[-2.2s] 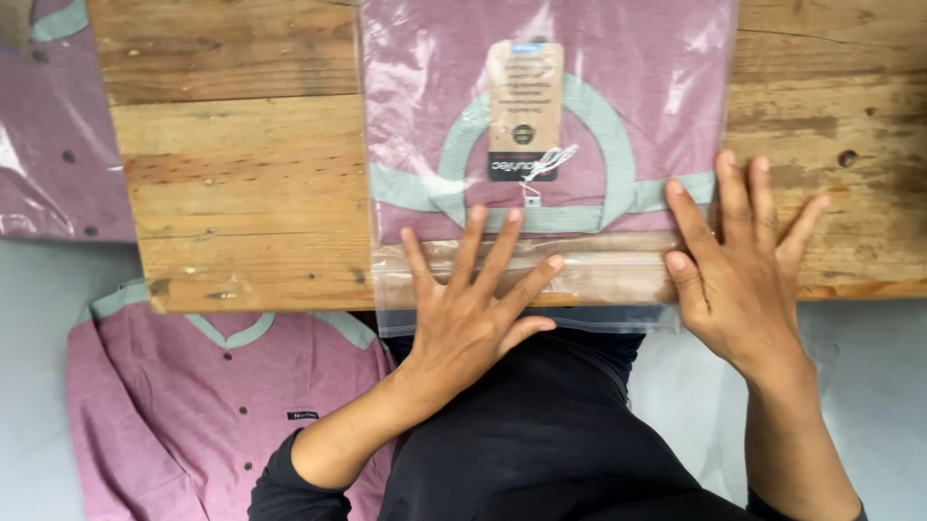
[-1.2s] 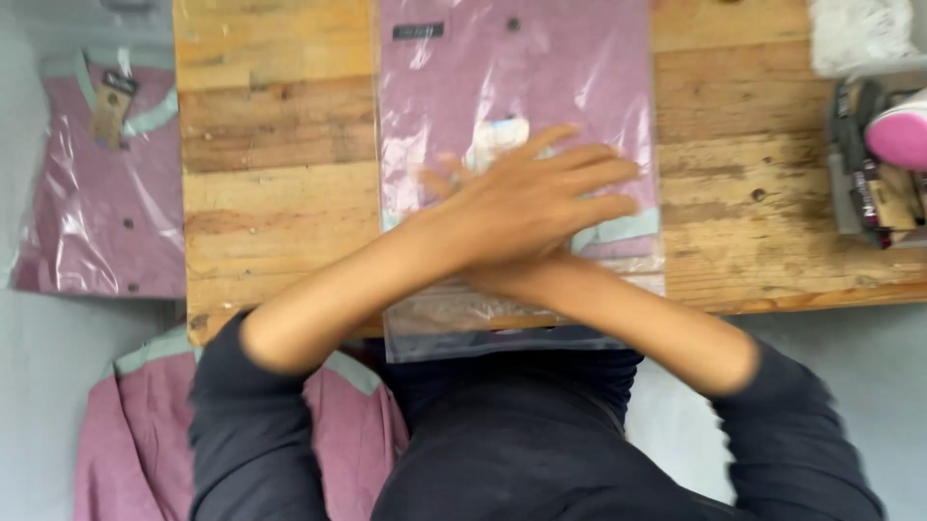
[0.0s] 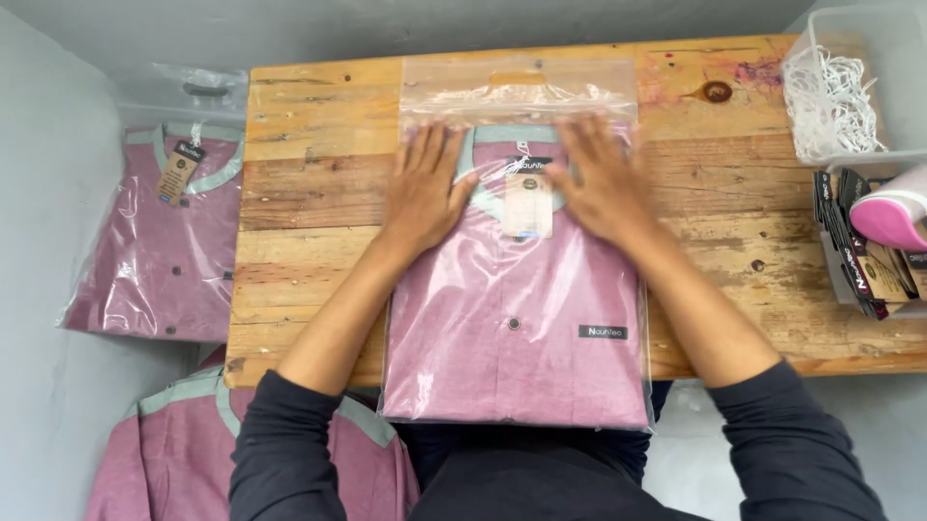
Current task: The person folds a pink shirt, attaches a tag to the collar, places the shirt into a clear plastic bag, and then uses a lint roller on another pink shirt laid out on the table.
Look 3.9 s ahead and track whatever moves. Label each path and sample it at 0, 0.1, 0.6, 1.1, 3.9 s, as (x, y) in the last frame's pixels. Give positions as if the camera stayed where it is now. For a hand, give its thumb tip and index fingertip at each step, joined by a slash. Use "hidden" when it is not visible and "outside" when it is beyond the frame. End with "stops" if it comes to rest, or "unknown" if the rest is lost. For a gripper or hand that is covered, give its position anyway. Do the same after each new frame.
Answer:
folded pink shirt in clear plastic bag: (517, 253) (517, 255) (516, 264) (298, 242) (180, 158)
pink long-sleeved shirt: (210, 463) (210, 463) (210, 463) (210, 463) (329, 268)
left hand: (477, 177)/(460, 131) (453, 200)/(433, 151) (419, 416)/(428, 430) (157, 345)/(163, 356) unknown
right hand: (541, 168)/(555, 122) (584, 160)/(600, 114) (611, 135)/(633, 104) (421, 96)/(430, 62) (613, 204)/(620, 146)

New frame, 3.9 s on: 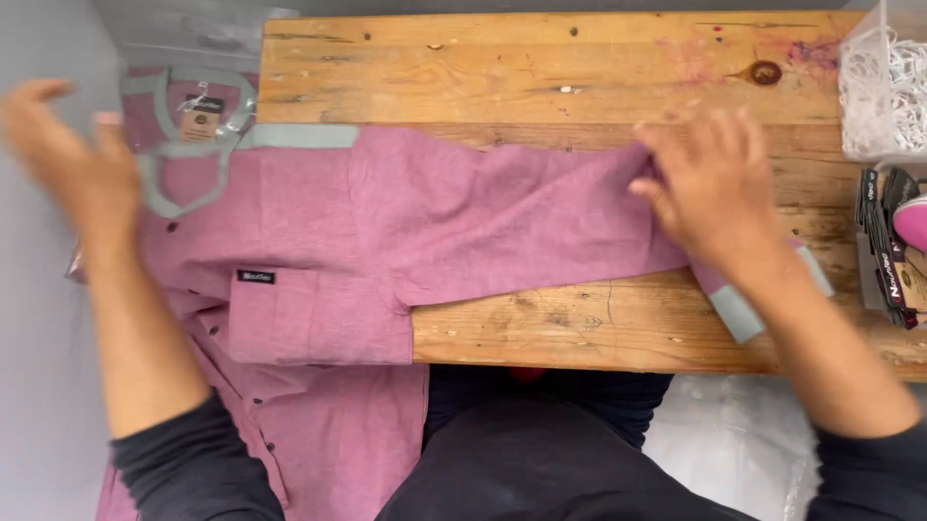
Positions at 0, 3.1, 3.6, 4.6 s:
pink lint roller: (913, 221) (557, 173) (414, 150) (467, 149)
right hand: (631, 189)/(644, 127) (604, 188)/(610, 152) (460, 152)/(453, 135) (509, 152)/(496, 139)

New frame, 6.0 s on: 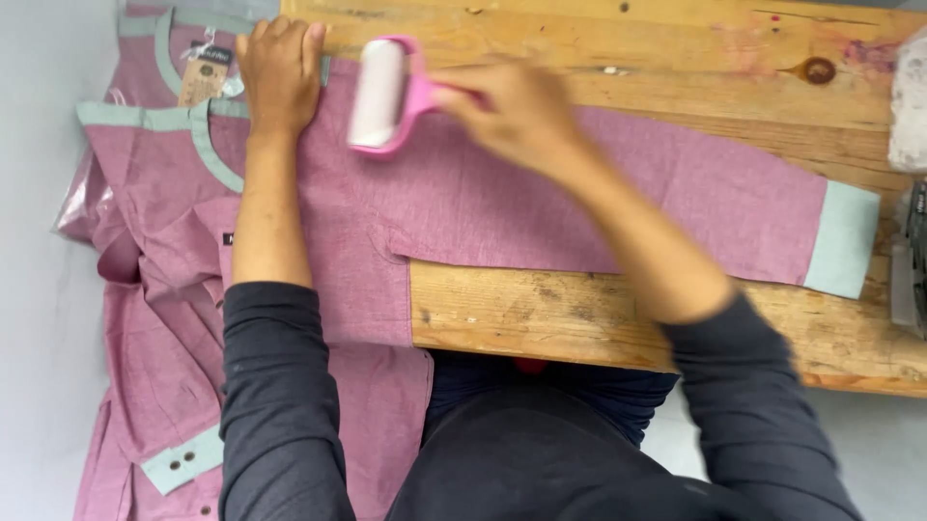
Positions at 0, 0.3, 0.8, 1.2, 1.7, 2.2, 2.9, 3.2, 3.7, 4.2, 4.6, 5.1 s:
pink lint roller: (398, 95) (520, 119) (741, 176) (695, 159) (532, 180) (406, 116) (355, 67) (488, 195) (358, 117) (496, 242) (348, 105) (560, 215)
left hand: (317, 26)/(311, 49) (334, 44)/(307, 56) (330, 40)/(290, 62) (322, 32)/(284, 60) (283, 24)/(289, 45) (310, 26)/(306, 50) (300, 21)/(294, 48) (297, 21)/(298, 39) (279, 18)/(291, 39) (282, 17)/(296, 43) stops
right hand: (446, 95)/(431, 84) (566, 125)/(554, 110) (802, 182)/(799, 162) (757, 170)/(747, 149) (592, 241)/(570, 190) (443, 165)/(431, 119) (385, 106)/(382, 64) (528, 255)/(509, 206) (394, 158)/(383, 118) (541, 297)/(518, 247) (389, 152)/(379, 114) (606, 276)/(584, 221)

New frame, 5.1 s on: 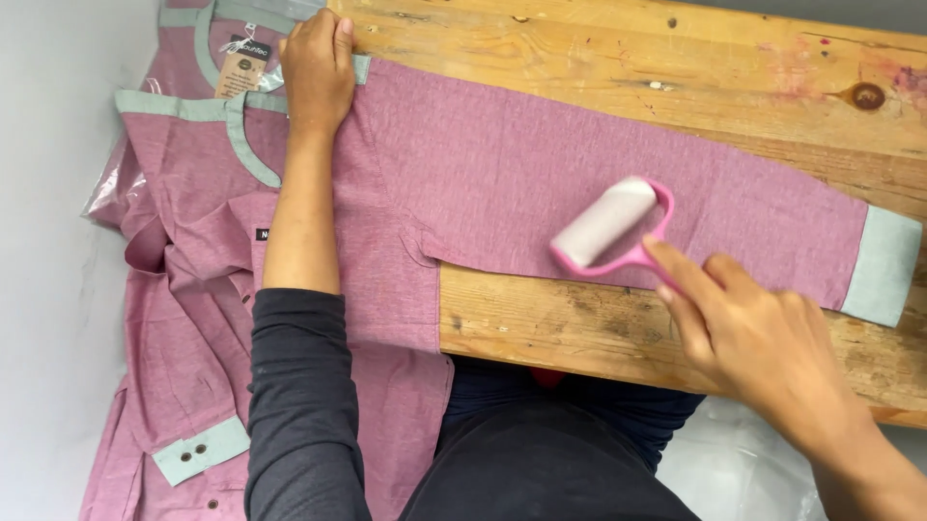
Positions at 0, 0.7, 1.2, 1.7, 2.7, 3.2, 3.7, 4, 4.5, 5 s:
pink long-sleeved shirt: (369, 214) (367, 214) (367, 210) (363, 210) (368, 216) (356, 208) stops
pink lint roller: (616, 232) (634, 238) (526, 102) (706, 215) (526, 160) (502, 137) (426, 119) (409, 106) (524, 203) (717, 220)
left hand: (343, 21)/(341, 47) (355, 25)/(340, 53) (354, 25)/(341, 52) (352, 25)/(339, 53) (327, 17)/(330, 33) (354, 21)/(331, 57) (333, 16)/(322, 51) stops
right hand: (661, 296)/(642, 239) (678, 301)/(662, 242) (561, 152)/(552, 102) (755, 266)/(737, 214) (571, 200)/(548, 159) (557, 183)/(530, 143) (465, 152)/(445, 112) (453, 149)/(433, 106) (582, 228)/(551, 204) (796, 238)/(765, 210)

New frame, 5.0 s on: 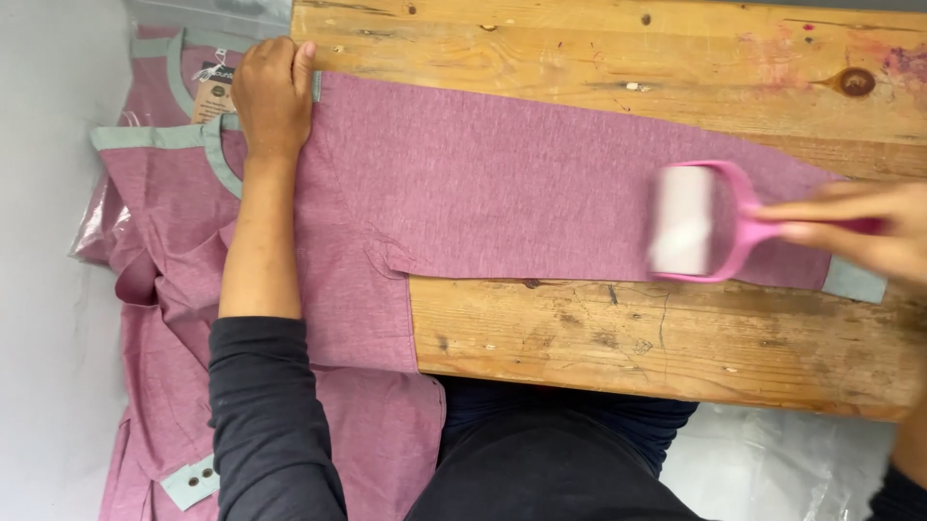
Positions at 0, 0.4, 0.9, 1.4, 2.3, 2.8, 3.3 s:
pink lint roller: (707, 221) (487, 119) (751, 178) (582, 127) (539, 192) (400, 139) (416, 144)
right hand: (789, 238)/(756, 210) (548, 136)/(522, 122) (826, 196)/(797, 170) (624, 132)/(604, 126) (592, 235)/(564, 189) (449, 177)/(425, 132) (459, 168)/(440, 132)

